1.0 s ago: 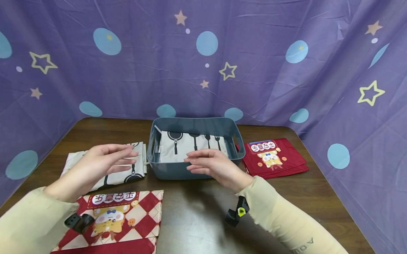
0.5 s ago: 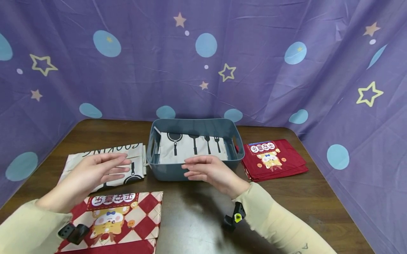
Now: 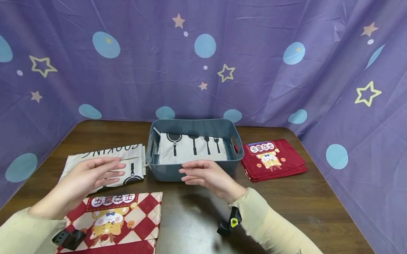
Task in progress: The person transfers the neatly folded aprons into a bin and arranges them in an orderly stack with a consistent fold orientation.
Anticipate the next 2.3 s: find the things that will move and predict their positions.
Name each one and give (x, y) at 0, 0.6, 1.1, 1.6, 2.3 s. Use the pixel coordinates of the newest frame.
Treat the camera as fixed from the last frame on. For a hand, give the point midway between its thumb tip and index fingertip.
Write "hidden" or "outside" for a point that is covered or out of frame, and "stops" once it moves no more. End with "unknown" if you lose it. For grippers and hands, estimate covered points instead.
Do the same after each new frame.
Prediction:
left hand: (115, 160) (107, 169) (107, 175) (103, 183) (92, 189)
right hand: (180, 169) (178, 174) (173, 180) (170, 188) (168, 195)

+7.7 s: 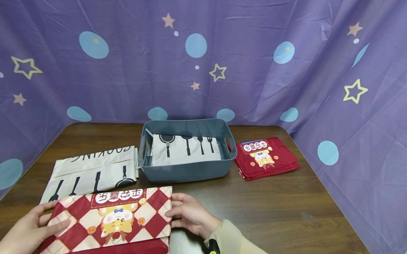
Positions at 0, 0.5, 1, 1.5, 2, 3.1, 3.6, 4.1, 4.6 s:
red and cream checkered apron with cartoon tiger: (116, 225) (120, 220) (122, 215) (126, 209) (132, 204) (143, 196) (150, 194) (154, 189) (157, 188)
right hand: (161, 205) (164, 201) (168, 195) (173, 189) (179, 184) (189, 174) (194, 171) (199, 167) (202, 164)

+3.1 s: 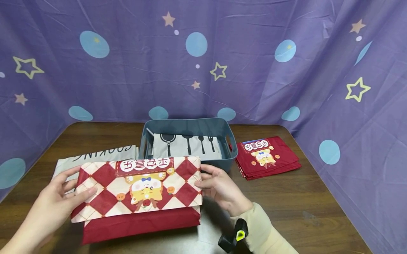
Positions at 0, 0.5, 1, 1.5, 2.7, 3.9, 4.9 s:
red and cream checkered apron with cartoon tiger: (144, 195) (150, 193) (155, 188) (157, 187) (169, 179) (176, 173) (179, 168)
left hand: (87, 178) (91, 182) (93, 178) (97, 174) (110, 164) (118, 155) (123, 152)
right hand: (190, 174) (195, 170) (199, 166) (202, 163) (212, 154) (217, 151) (222, 146)

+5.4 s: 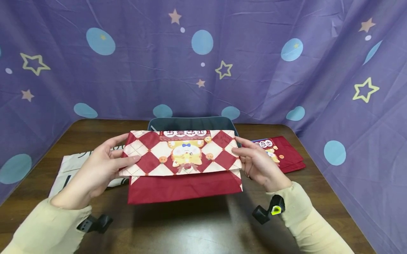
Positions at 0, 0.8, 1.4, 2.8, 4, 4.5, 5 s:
red and cream checkered apron with cartoon tiger: (186, 164) (185, 163) (185, 162) (190, 150) (192, 142) stops
left hand: (129, 144) (129, 143) (129, 142) (137, 133) (143, 128) (146, 126) (149, 124)
right hand: (230, 143) (227, 145) (228, 145) (231, 135) (231, 130) (231, 127) (230, 126)

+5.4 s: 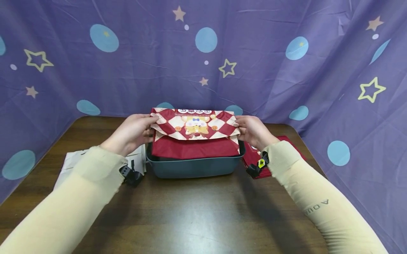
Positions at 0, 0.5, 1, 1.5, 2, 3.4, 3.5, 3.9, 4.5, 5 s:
red and cream checkered apron with cartoon tiger: (196, 132) (197, 135) (196, 139) (196, 141) (196, 151) stops
left hand: (156, 119) (158, 123) (159, 128) (159, 126) (152, 118) (155, 117) (156, 118) (160, 123) (168, 133) (170, 140)
right hand: (229, 119) (226, 122) (224, 125) (223, 128) (224, 125) (232, 119) (234, 120) (238, 124) (242, 132) (247, 135)

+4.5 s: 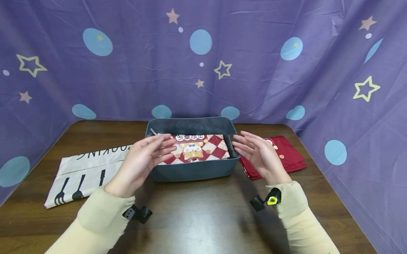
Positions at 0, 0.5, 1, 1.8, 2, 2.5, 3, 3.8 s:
left hand: (164, 136) (166, 143) (169, 150) (193, 164) (196, 165) (201, 167) (206, 168) (222, 171)
right hand: (238, 133) (243, 137) (249, 140) (265, 142) (272, 143) (281, 145) (286, 145) (292, 144)

